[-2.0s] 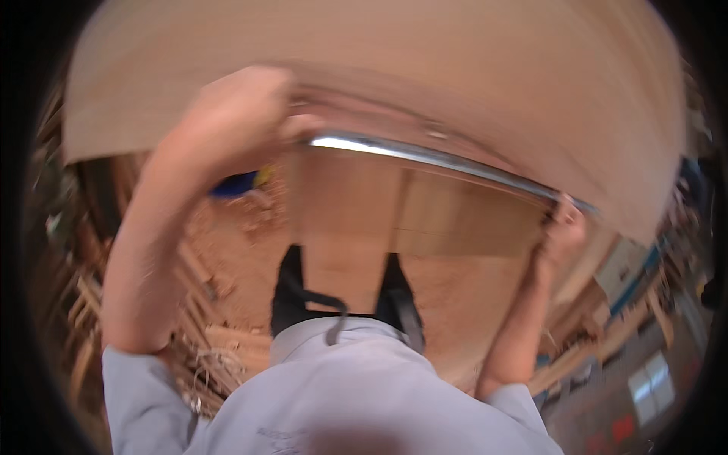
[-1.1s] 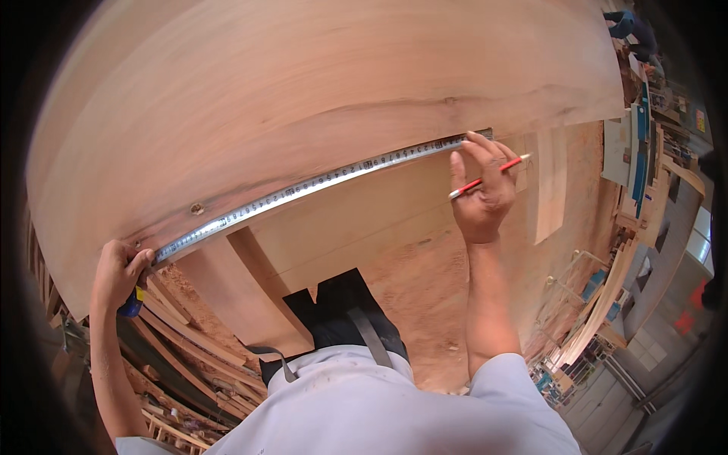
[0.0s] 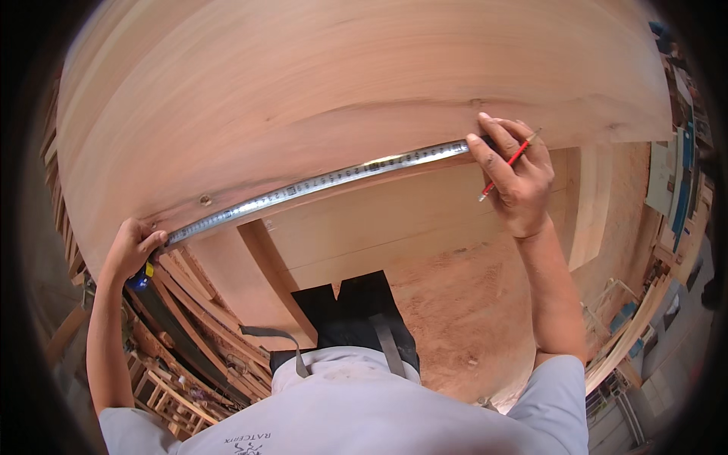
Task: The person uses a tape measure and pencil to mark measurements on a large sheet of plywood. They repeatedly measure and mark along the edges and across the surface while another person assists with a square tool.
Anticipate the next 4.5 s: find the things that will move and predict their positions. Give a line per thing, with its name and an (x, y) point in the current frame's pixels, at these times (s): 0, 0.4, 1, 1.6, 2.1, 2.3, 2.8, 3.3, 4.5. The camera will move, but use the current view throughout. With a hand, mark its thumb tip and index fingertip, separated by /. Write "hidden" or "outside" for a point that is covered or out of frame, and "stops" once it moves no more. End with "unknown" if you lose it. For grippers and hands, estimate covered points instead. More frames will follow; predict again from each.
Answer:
blue and yellow tape measure: (140, 278) (141, 276) (142, 281) (175, 291) (256, 380) (252, 379) (244, 374) (297, 388) (597, 343)
red pencil: (508, 165) (507, 164) (502, 166) (537, 208) (200, 223) (211, 217) (207, 225) outside hidden
left hand: (166, 230)/(155, 253) (166, 229)/(154, 253) (168, 231)/(157, 250) (197, 254)/(192, 261) (276, 363)/(270, 361) (270, 361)/(265, 360) (265, 359)/(257, 356) (335, 361)/(331, 376) (616, 319)/(603, 338)
right hand: (483, 155)/(475, 135) (482, 158)/(475, 137) (487, 158)/(479, 138) (502, 200)/(500, 147) (188, 222)/(188, 217) (201, 214)/(197, 212) (197, 223)/(193, 219) outside unknown

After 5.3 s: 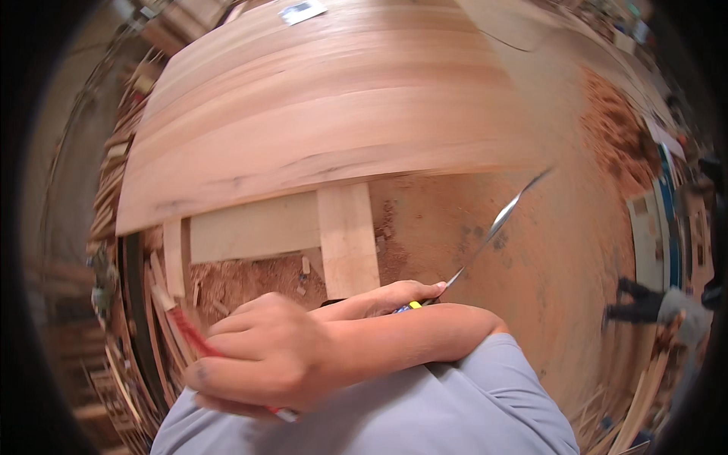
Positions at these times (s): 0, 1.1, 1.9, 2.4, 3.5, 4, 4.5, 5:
blue and yellow tape measure: (408, 307) (371, 298) (306, 197) (307, 190) stops
red pencil: (218, 359) (187, 290) (449, 208) (410, 157) (393, 177) (391, 170) (392, 174) (396, 177)
left hand: (424, 276)/(417, 302) (422, 267)/(397, 299) (305, 154)/(315, 179) (302, 157)/(308, 176) (303, 151)/(308, 171) stops
right hand: (210, 387)/(216, 376) (174, 312)/(177, 304) (439, 193)/(438, 191) (416, 144)/(406, 149) (387, 170)/(385, 165) (385, 167)/(384, 163) (388, 170)/(386, 165) (390, 173)/(388, 168)

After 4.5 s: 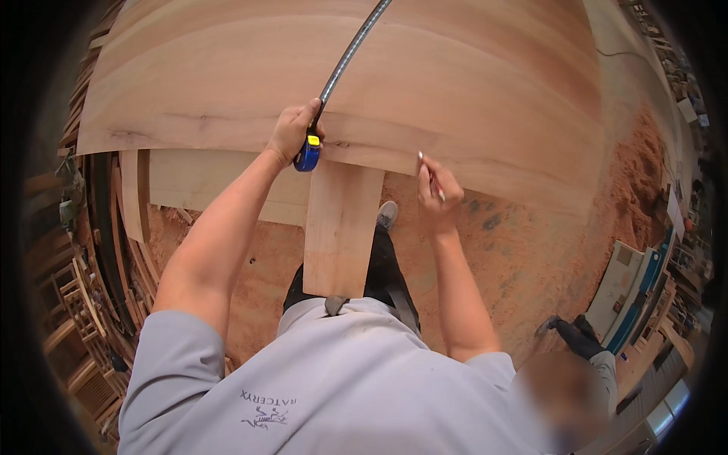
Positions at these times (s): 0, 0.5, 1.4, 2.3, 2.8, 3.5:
red pencil: (431, 176) (433, 180) (428, 176) (436, 168) (434, 174) (434, 193)
right hand: (427, 168)/(427, 160) (428, 171)/(428, 163) (423, 167)/(424, 158) (430, 159)/(430, 150) (428, 165)/(428, 157) (407, 194)/(409, 166)

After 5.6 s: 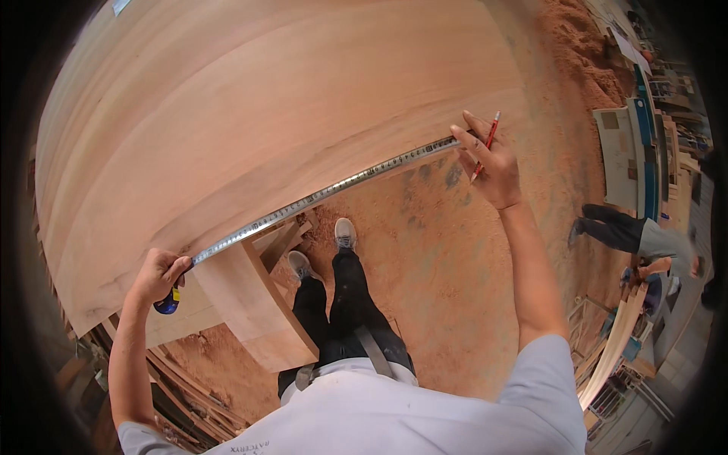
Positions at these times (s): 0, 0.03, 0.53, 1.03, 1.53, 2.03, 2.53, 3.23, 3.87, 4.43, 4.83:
blue and yellow tape measure: (168, 300) (168, 298) (176, 286) (181, 273) (183, 262) (186, 256) (188, 255) (189, 254) (186, 256) (182, 258) (167, 276)
left hand: (188, 257)/(182, 278) (188, 256)/(182, 278) (186, 255)/(179, 278) (183, 253)/(175, 280) (186, 253)/(173, 279) (186, 253)/(172, 279) (185, 254)/(172, 280) (186, 253)/(172, 280) (185, 252)/(175, 279) (187, 250)/(174, 277) (196, 243)/(185, 269)

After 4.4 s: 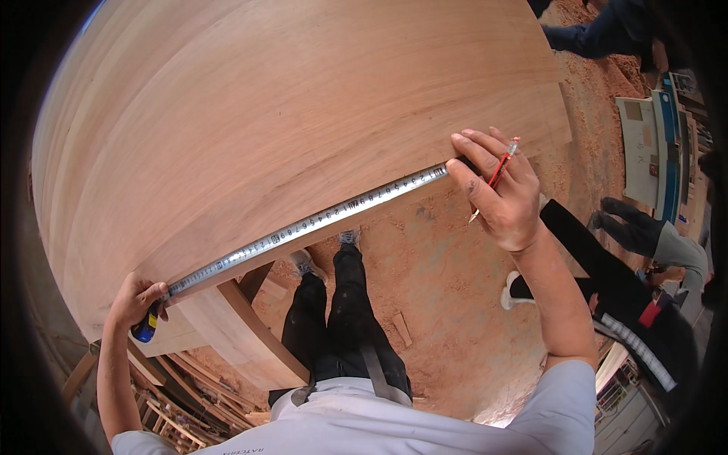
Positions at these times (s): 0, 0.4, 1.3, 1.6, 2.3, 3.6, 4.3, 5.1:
blue and yellow tape measure: (144, 326) (142, 328) (182, 306) (184, 300) (189, 296) (184, 306) (181, 314) (182, 317)
red pencil: (496, 179) (507, 171) (525, 156) (530, 151) (523, 153) (168, 297) (184, 258) (189, 268)
left hand: (165, 282)/(158, 308) (172, 276)/(167, 300) (182, 271)/(174, 291) (182, 272)/(173, 294) (185, 270)/(175, 286) (185, 270)/(176, 285) (183, 273)/(174, 293) (182, 277)/(177, 290)
right hand: (463, 181)/(456, 164) (485, 174)/(463, 154) (501, 150)/(485, 136) (503, 150)/(490, 135) (501, 148)/(489, 132) (150, 295)/(141, 236) (181, 265)/(179, 258) (187, 271)/(183, 270)

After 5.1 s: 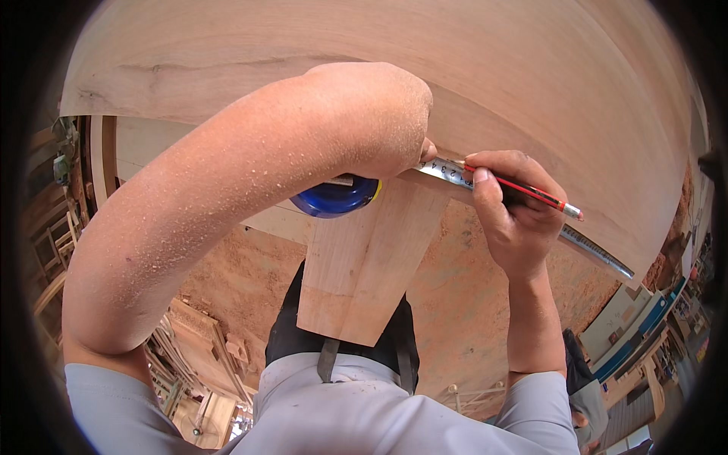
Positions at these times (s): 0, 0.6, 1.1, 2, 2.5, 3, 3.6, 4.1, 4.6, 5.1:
blue and yellow tape measure: (336, 193) (336, 195) (336, 195) (336, 196) (337, 196) (336, 196) (339, 193) (340, 174) (330, 163) (367, 162)
red pencil: (518, 188) (517, 190) (517, 189) (516, 188) (515, 190) (519, 187) (510, 187) (554, 241) (545, 234) (547, 237)
left hand: (417, 153)/(373, 154) (418, 154)/(371, 154) (421, 153)/(374, 158) (422, 155)/(375, 157) (419, 156)/(376, 155) (416, 152)/(374, 153) (423, 154)/(371, 151) (425, 150)/(365, 146) (413, 143)/(358, 130) (434, 149)/(399, 131)

